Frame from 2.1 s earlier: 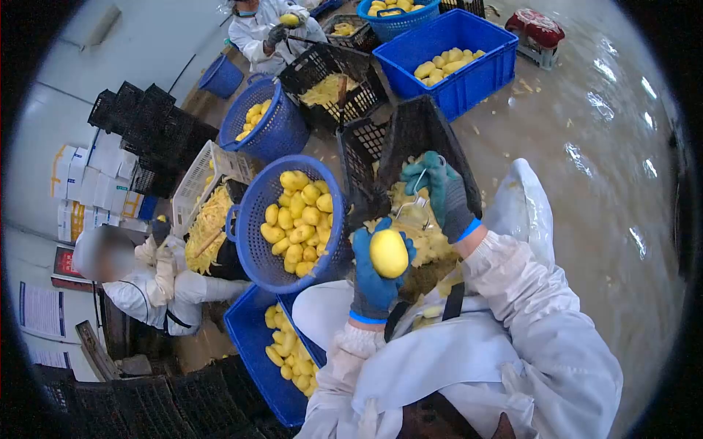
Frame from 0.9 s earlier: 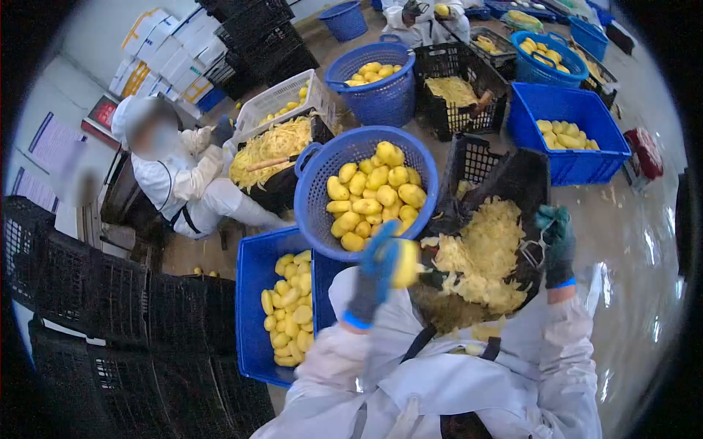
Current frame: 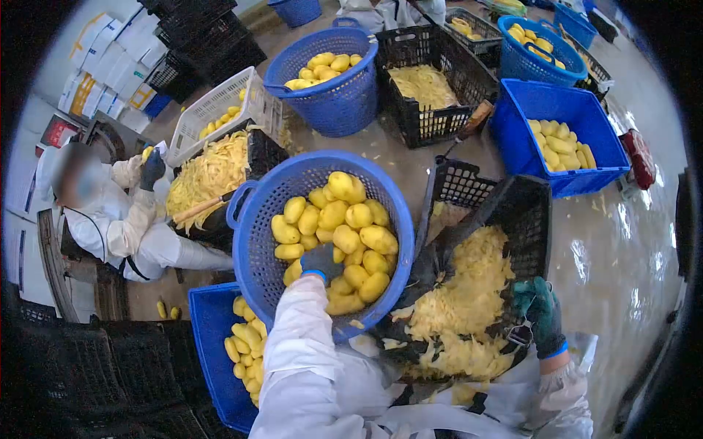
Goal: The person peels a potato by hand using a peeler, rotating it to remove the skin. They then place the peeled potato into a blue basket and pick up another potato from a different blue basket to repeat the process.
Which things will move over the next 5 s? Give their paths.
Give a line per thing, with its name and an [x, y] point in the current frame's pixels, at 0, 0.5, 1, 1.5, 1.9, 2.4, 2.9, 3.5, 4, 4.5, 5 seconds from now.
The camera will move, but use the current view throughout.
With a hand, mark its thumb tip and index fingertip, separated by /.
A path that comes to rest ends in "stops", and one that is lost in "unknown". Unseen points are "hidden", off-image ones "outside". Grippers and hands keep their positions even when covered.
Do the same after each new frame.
metal Y-shaped peeler: [524, 326] [530, 336] [534, 370] [538, 390] [500, 378] [559, 343] [573, 327] [572, 322] [563, 316] [552, 355] [534, 400]
large oblong yellow potato: hidden [383, 312] [474, 414] [469, 411] [483, 363] [489, 325] [472, 269] [488, 267] [548, 341] [559, 378] outside
left hand: [341, 267]/[333, 247] [358, 302]/[407, 291] [485, 432]/[506, 407] outside/[498, 411] [484, 407]/[490, 388] [431, 327]/[439, 310] [464, 281]/[460, 267] [479, 257]/[483, 255] [539, 321]/[537, 294] [534, 344]/[533, 313] [505, 431]/[522, 401]
right hand: [539, 281]/[523, 288] [554, 297]/[543, 293] [572, 339]/[552, 338] [580, 363]/[556, 366] [539, 346]/[518, 348] [595, 309]/[574, 308] [601, 287]/[581, 294] [598, 283]/[578, 285] [557, 319]/[546, 300] [572, 349]/[553, 341] [560, 378]/[542, 367]

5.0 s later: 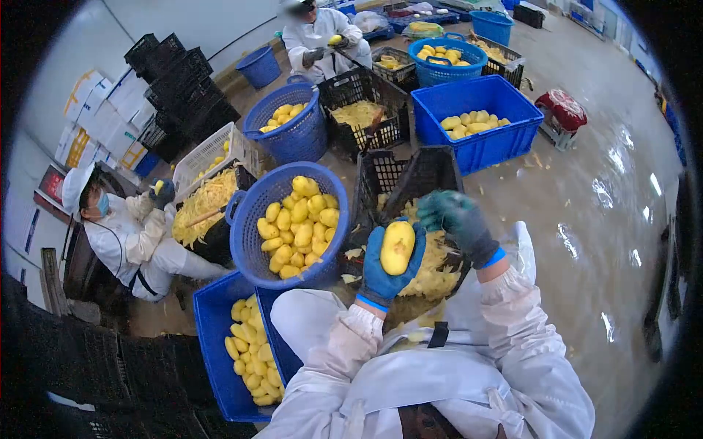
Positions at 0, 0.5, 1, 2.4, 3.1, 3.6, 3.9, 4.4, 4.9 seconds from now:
metal Y-shaped peeler: [435, 236] [419, 216] [438, 208] [431, 235] [408, 254] [428, 230] [425, 232] [409, 261] [437, 222]
large oblong yellow potato: [398, 248] [398, 263] [396, 263] [400, 254] [401, 264] [406, 270] [406, 265] [410, 265] [395, 256]
left hand: [402, 241]/[412, 226] [419, 266]/[404, 236] [398, 256]/[397, 233] [403, 260]/[397, 240] [413, 264]/[405, 245] [419, 268]/[411, 245] [413, 262]/[411, 237] [405, 254]/[410, 236] [401, 256]/[397, 237]
right hand: [433, 202]/[420, 206] [431, 174]/[418, 187] [457, 171]/[442, 177] [455, 191]/[440, 197] [427, 210]/[411, 221] [444, 197]/[427, 201] [439, 196]/[424, 201] [430, 203]/[415, 212] [453, 186]/[436, 197]

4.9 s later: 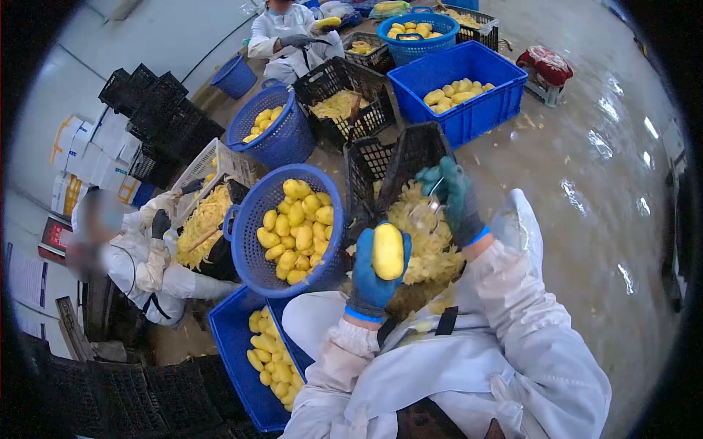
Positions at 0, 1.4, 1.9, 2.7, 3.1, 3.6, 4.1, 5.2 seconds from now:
metal Y-shaped peeler: [428, 206] [428, 212] [419, 219] [417, 221] [413, 242] [401, 237] [405, 240] [407, 250]
large oblong yellow potato: [388, 251] [402, 263] [400, 262] [399, 262] [393, 268] [392, 269] [385, 258] [398, 260]
left hand: [396, 248]/[390, 228] [392, 252]/[404, 233] [410, 271]/[384, 233] [407, 268]/[382, 233] [393, 267]/[385, 237] [378, 261]/[391, 241] [390, 258]/[393, 241] [415, 264]/[404, 241]
right hand: [439, 165]/[423, 180] [445, 160]/[424, 177] [431, 179]/[419, 191] [427, 178]/[413, 193] [428, 182]/[412, 197] [433, 175]/[413, 189] [427, 187]/[407, 203] [420, 183]/[403, 202]

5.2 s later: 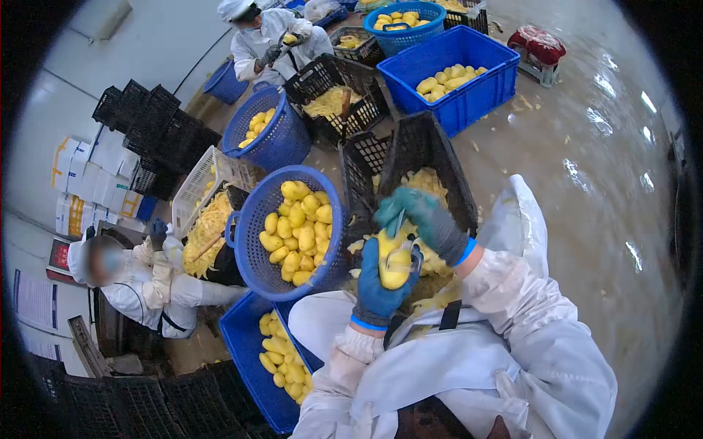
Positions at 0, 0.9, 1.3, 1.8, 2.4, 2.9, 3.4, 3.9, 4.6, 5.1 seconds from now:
metal Y-shaped peeler: [403, 248] [403, 227] [402, 225] [405, 228] [404, 223] [420, 250] [416, 243] [423, 226] [420, 220] [409, 227]
large oblong yellow potato: [394, 259] [386, 260] [395, 260] [386, 260] [391, 273] [388, 240] [407, 268] [398, 264] [396, 253] [399, 254]
left hand: [412, 262]/[399, 239] [368, 246]/[387, 236] [385, 249]/[395, 233] [375, 248]/[390, 234] [402, 272]/[375, 225] [374, 238]/[377, 226] [415, 277]/[423, 262] [413, 272]/[397, 248] [396, 267]/[386, 235] [406, 264]/[391, 242]
right hand: [412, 179]/[396, 199] [418, 172]/[403, 190] [413, 175]/[400, 190] [424, 170]/[405, 188] [419, 160]/[402, 182] [437, 203]/[416, 214] [427, 188]/[413, 199] [434, 176]/[420, 186] [427, 180]/[418, 190] [427, 186]/[416, 197]

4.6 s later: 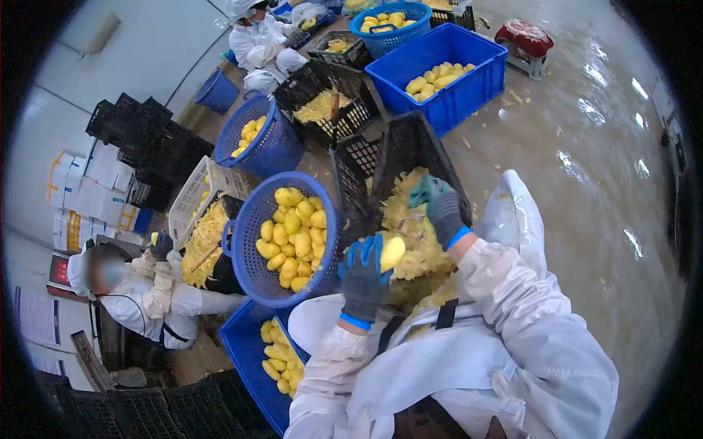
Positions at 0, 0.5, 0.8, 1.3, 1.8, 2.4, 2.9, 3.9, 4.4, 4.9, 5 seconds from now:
metal Y-shaped peeler: [412, 221] [401, 228] [413, 223] [408, 228] [402, 244] [401, 220] [432, 190] [416, 197] [422, 196] [375, 250] [380, 245]
large oblong yellow potato: [390, 255] [393, 256] [393, 256] [392, 261] [395, 269] [384, 269] [259, 317] hidden hidden hidden hidden
long slender yellow potato: hidden hidden hidden hidden hidden hidden hidden hidden [293, 244] [373, 248] [381, 252]
left hand: [391, 268]/[379, 237] [400, 265]/[384, 243] [405, 270]/[385, 251] [396, 263]/[384, 248] [391, 274]/[399, 266] [372, 269]/[396, 258] [250, 317]/[263, 305] [325, 262]/[326, 247] [296, 259]/[295, 246] [374, 248]/[373, 215] [398, 259]/[383, 223]
right hand: [417, 180]/[409, 190] [418, 186]/[407, 198] [427, 184]/[415, 195] [425, 181]/[410, 192] [420, 176]/[402, 191] [418, 174]/[396, 191] [437, 141]/[425, 152] [403, 159]/[400, 174] [405, 156]/[403, 173] [362, 199]/[354, 211] [368, 202]/[363, 205]

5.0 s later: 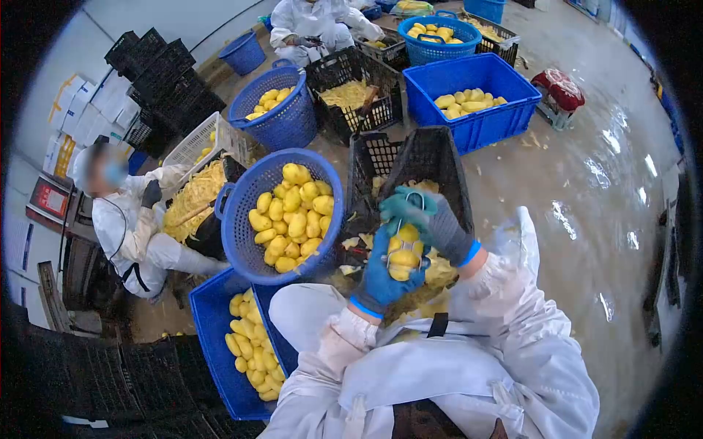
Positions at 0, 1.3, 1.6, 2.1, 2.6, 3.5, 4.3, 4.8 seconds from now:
metal Y-shaped peeler: [403, 245] [417, 206] [410, 236] [432, 205] [408, 258] [423, 208] [427, 207] [415, 228]
long slender yellow potato: [404, 251] [407, 263] [401, 261] [400, 269] [393, 257] [400, 258] [399, 263] [398, 257]
left hand: [421, 261]/[411, 224] [389, 249]/[414, 246] [379, 244]/[410, 244] [379, 249]/[414, 251] [417, 267]/[401, 239] [407, 259]/[405, 238] [416, 267]/[409, 242] [414, 266]/[409, 236]
right hand: [403, 200]/[395, 201] [436, 168]/[426, 174] [429, 183]/[416, 195] [448, 173]/[432, 181] [425, 204]/[406, 215] [442, 174]/[425, 180] [447, 171]/[428, 178] [431, 178]/[413, 192]

